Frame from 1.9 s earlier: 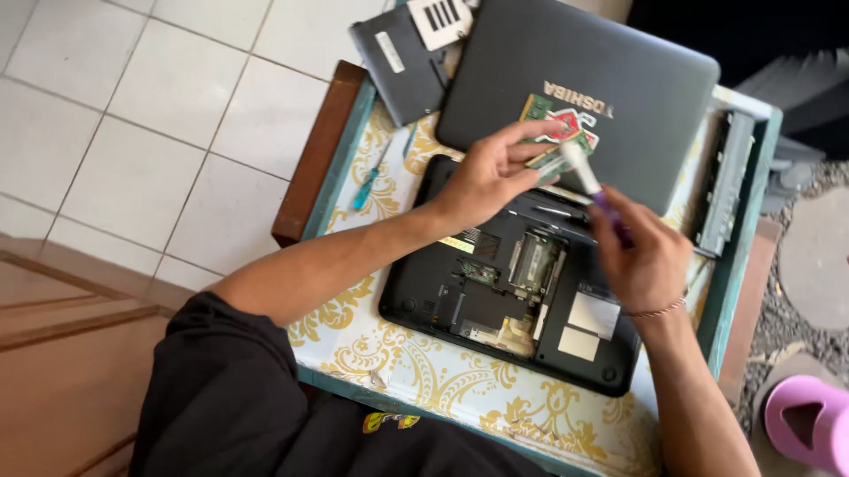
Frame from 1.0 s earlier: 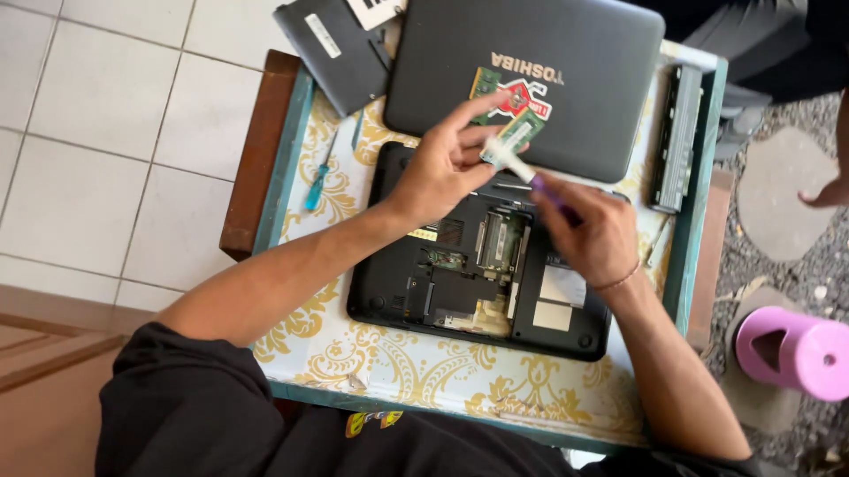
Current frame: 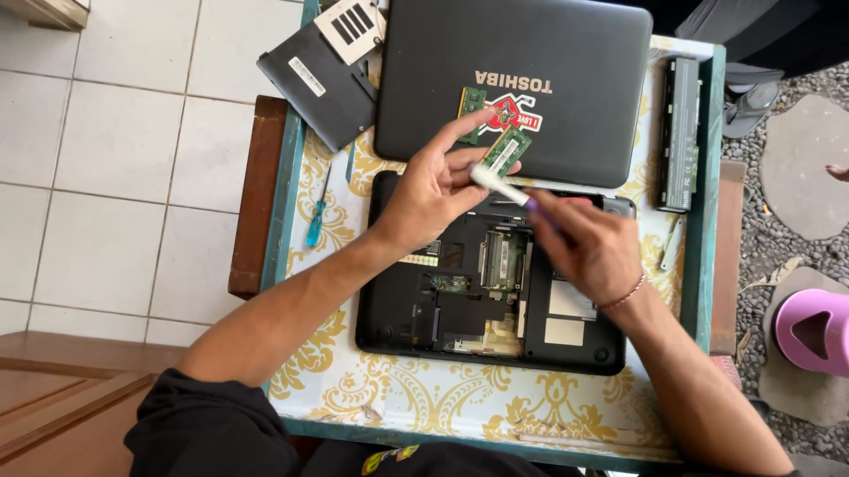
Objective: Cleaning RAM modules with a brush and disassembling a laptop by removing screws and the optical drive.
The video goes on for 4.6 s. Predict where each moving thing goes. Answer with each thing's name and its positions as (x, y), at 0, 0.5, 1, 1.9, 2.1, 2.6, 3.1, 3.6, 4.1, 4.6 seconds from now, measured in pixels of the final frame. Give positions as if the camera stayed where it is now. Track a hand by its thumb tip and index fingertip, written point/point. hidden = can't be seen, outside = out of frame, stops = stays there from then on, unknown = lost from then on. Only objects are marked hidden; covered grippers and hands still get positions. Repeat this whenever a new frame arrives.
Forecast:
purple and white toothbrush: (529, 203) (544, 191) (608, 148) (625, 148) (623, 149) (610, 152) (599, 164) (534, 203) (522, 212) (558, 190)
green RAM module: (504, 152) (493, 153) (486, 150) (535, 105) (527, 112) (523, 105) stops
green RAM module: (471, 106) (471, 106) (471, 106) hidden hidden (473, 116) (499, 97) (505, 158) (505, 150) (498, 153)
left hand: (492, 193)/(492, 109) (483, 186)/(487, 114) (485, 185)/(484, 113) (533, 130)/(543, 103) (537, 137)/(545, 101) (481, 164)/(486, 79) (508, 126)/(509, 81) (462, 162)/(537, 130) (472, 147)/(524, 120) (478, 144)/(523, 121)
right hand: (536, 218)/(529, 197) (546, 206)/(543, 189) (604, 163)/(604, 147) (624, 160)/(619, 154) (620, 161)/(616, 157) (608, 165)/(605, 157) (596, 176)/(590, 159) (535, 220)/(535, 205) (522, 226)/(523, 208) (559, 205)/(555, 191)

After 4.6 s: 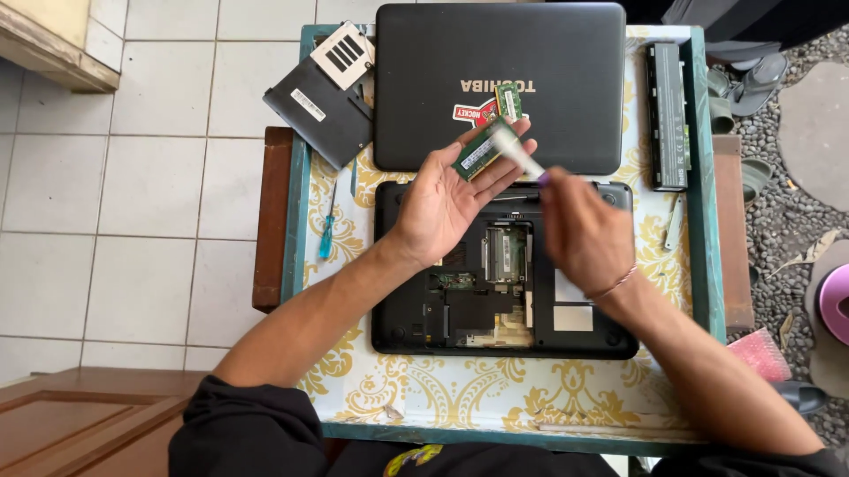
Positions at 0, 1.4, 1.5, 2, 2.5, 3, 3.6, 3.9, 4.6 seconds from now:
purple and white toothbrush: (544, 178) (582, 149) (572, 158) (543, 174) (538, 180) (526, 184) (596, 143) (593, 143) (601, 141)
green RAM module: (483, 150) (491, 153) (506, 158) (480, 154) (480, 163) (479, 157) (455, 133) (447, 120) (484, 111)
left hand: (460, 143)/(499, 117) (471, 151)/(509, 123) (490, 171)/(510, 129) (463, 153)/(484, 107) (433, 129)/(490, 107) (431, 123)/(488, 104) (468, 151)/(450, 97) (448, 132)/(459, 87) (499, 135)/(505, 93)
right hand: (547, 192)/(542, 179) (584, 165)/(579, 154) (576, 174)/(571, 163) (548, 188)/(543, 173) (545, 195)/(541, 179) (535, 201)/(530, 184) (602, 155)/(595, 145) (600, 158)/(594, 149) (603, 156)/(601, 144)

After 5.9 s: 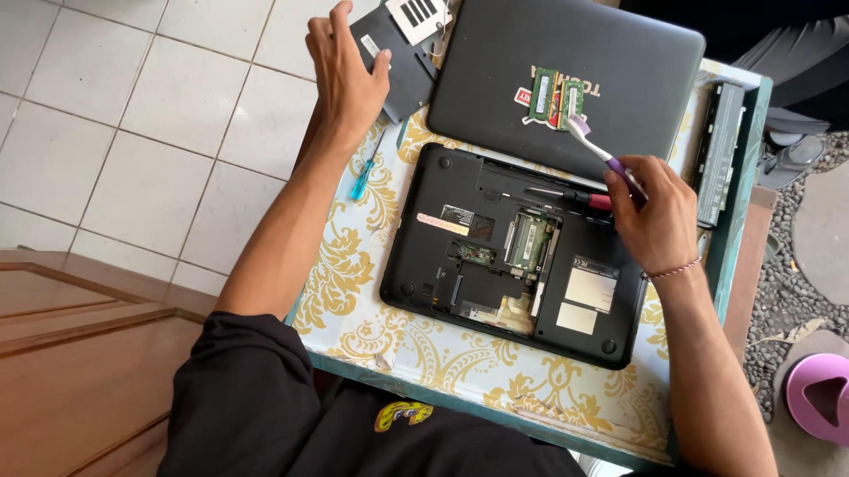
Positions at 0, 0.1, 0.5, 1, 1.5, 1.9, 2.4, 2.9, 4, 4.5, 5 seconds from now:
purple and white toothbrush: (614, 164) (615, 164) (611, 165) (611, 167) (609, 168) (605, 168) (600, 171) (622, 169) (598, 177) (625, 166) (639, 161)
red-handled screwdriver: (582, 199) (582, 199) (582, 199) (582, 199) (582, 199) (582, 199) (582, 199) (586, 199) (582, 178) (605, 168) (614, 163)
slotted metal drive bracket: (418, 13) (405, 7) (394, 8) (403, 10) hidden hidden hidden (398, 31) stops
left hand: (386, 53)/(351, 7) (379, 51)/(345, 10) (376, 49)/(341, 20) (415, 48)/(406, 27) (428, 37)/(439, 44) (416, 22)/(417, 34) (427, 16)/(425, 36) (539, 152)/(553, 139) (499, 157)/(499, 156) (508, 160)/(510, 169) (540, 170)/(540, 175)
right hand: (611, 174)/(617, 169) (612, 173)/(617, 168) (609, 175)/(615, 171) (609, 176)/(615, 171) (608, 179)/(611, 172) (605, 178)/(608, 172) (600, 182)/(603, 175) (598, 189)/(631, 183) (587, 186)/(601, 178) (611, 174)/(624, 170) (622, 171)/(633, 171)

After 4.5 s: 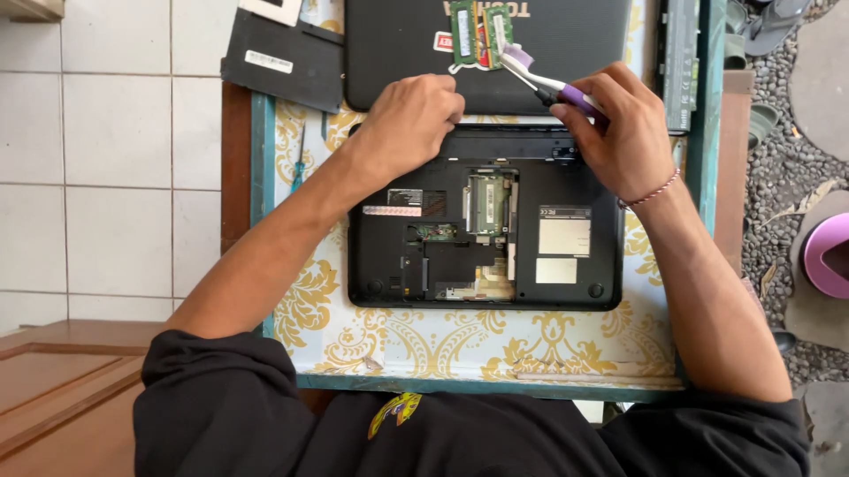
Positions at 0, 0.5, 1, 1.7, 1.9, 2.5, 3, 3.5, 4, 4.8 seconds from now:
purple and white toothbrush: (568, 91) (581, 82) (564, 96) (613, 111) (583, 188) (566, 203) (568, 288) (574, 223) (689, 273) (556, 247)
red-handled screwdriver: (548, 98) (555, 91) (535, 103) (452, 138) (461, 147) (464, 156) (462, 155) (458, 149) (487, 157) (502, 164)
left hand: (445, 116)/(449, 125) (482, 117)/(484, 123) (505, 106)/(507, 93) (469, 149)/(458, 147) (474, 155)/(466, 155) (484, 162)/(475, 162) (487, 171)/(475, 165) (484, 167)/(474, 165) (494, 202)/(490, 158) (500, 229)/(506, 164)
right hand: (555, 105)/(568, 95) (565, 98)/(578, 95) (546, 110)/(558, 109) (619, 118)/(623, 118) (579, 212)/(591, 187) (577, 214)/(577, 209) (578, 297)/(572, 285) (579, 233)/(584, 227) (638, 277)/(686, 293) (501, 264)/(559, 260)

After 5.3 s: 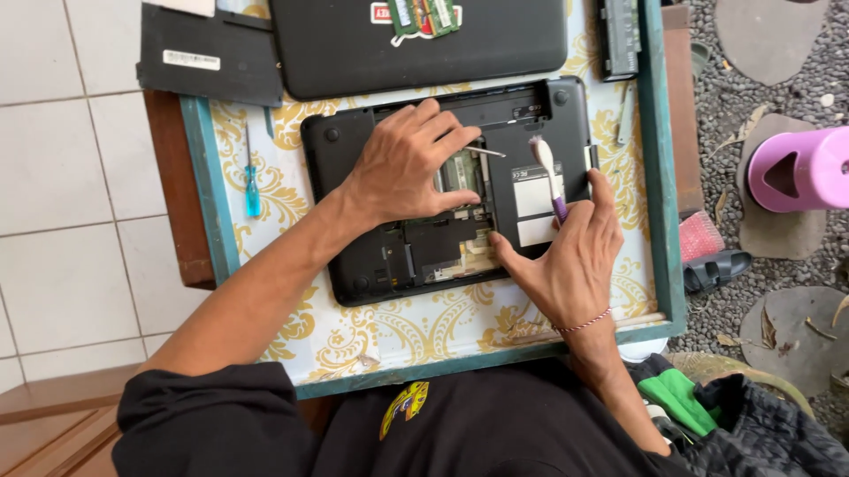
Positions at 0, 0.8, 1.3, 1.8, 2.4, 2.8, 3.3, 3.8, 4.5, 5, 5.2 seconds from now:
purple and white toothbrush: (560, 205) (612, 210) (597, 202) (606, 199) (627, 197) (577, 214) (595, 212) (660, 201) (517, 182) (471, 189) (475, 186)
red-handled screwdriver: (470, 148) (452, 152) (445, 154) (442, 156) (431, 158) (412, 160) (399, 162) (380, 149) (366, 112) (371, 112) (385, 106)
silver optical drive: (588, 158) (572, 198) (566, 198) (572, 215) (582, 210) (570, 216) (573, 219) (609, 204) (502, 174) (457, 190) (461, 192)
black optical drive bezel: (596, 156) (590, 201) (580, 211) (593, 209) (615, 207) (597, 220) (618, 227) (668, 219) (575, 210) (509, 204) (517, 204)
black laptop with exposed underside: (448, 189) (448, 189) (448, 189) (437, 191) (428, 194) (416, 203) (395, 204) (386, 199) (426, 204) (441, 199) (441, 199)
left hand: (481, 202)/(473, 134) (472, 198)/(465, 138) (465, 196)/(459, 139) (463, 197)/(456, 141) (435, 154)/(450, 142) (406, 156)/(428, 146) (395, 153)/(418, 148) (403, 157)/(393, 144) (399, 111)/(396, 107) (391, 108)/(375, 112) (407, 105)/(390, 104)
right hand: (494, 238)/(564, 217) (586, 269)/(622, 225) (579, 274)/(607, 210) (596, 265)/(617, 201) (616, 265)/(639, 199) (574, 274)/(586, 210) (595, 259)/(610, 211) (643, 271)/(645, 192) (536, 240)/(539, 164) (489, 247)/(498, 181) (488, 254)/(501, 181)

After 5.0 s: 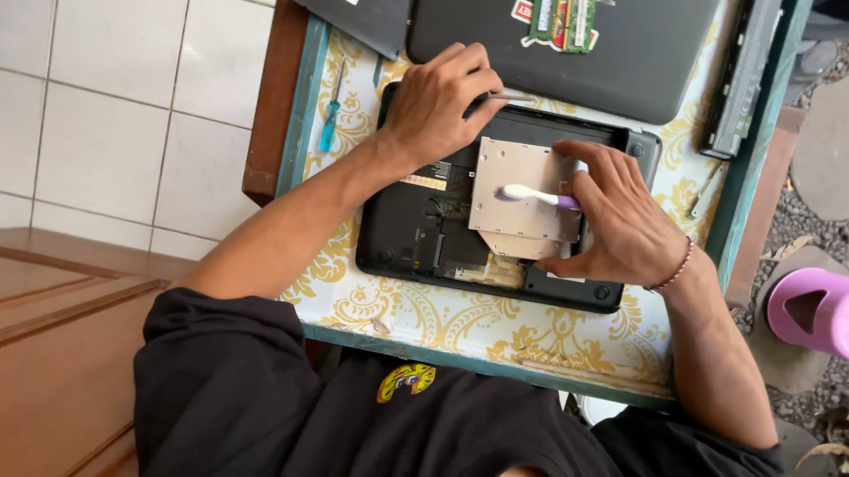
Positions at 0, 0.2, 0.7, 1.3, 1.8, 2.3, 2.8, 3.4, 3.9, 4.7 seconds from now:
purple and white toothbrush: (564, 201) (571, 200) (511, 379) (646, 148) (623, 105) (583, 135) (602, 133) (635, 129) stops
red-handled screwdriver: (486, 97) (502, 96) (500, 83) (488, 84) (491, 77) (502, 62) (605, 122) (641, 172) (649, 173) (758, 37)
silver optical drive: (525, 200) (528, 204) (529, 206) (529, 206) (529, 206) (529, 206) (529, 206) (546, 216) (555, 208) (547, 143)
black optical drive bezel: (580, 231) (587, 233) (604, 224) (604, 224) (604, 224) (604, 224) (604, 224) (605, 219) (622, 194) (736, 59)
left hand: (505, 100)/(489, 98) (522, 103)/(507, 95) (523, 83)/(515, 84) (514, 85)/(514, 78) (516, 76)/(507, 86) (520, 67)/(521, 79) (612, 150)/(622, 81) (535, 278)/(614, 160) (548, 267)/(620, 146) (550, 218)/(597, 66)
right hand: (544, 263)/(582, 205) (542, 270)/(584, 205) (474, 449)/(515, 409) (572, 209)/(605, 187) (622, 117)/(627, 118) (593, 138)/(592, 121) (600, 152)/(599, 118) (601, 215)/(644, 191) (607, 194)/(631, 188) (700, 61)/(768, 50)

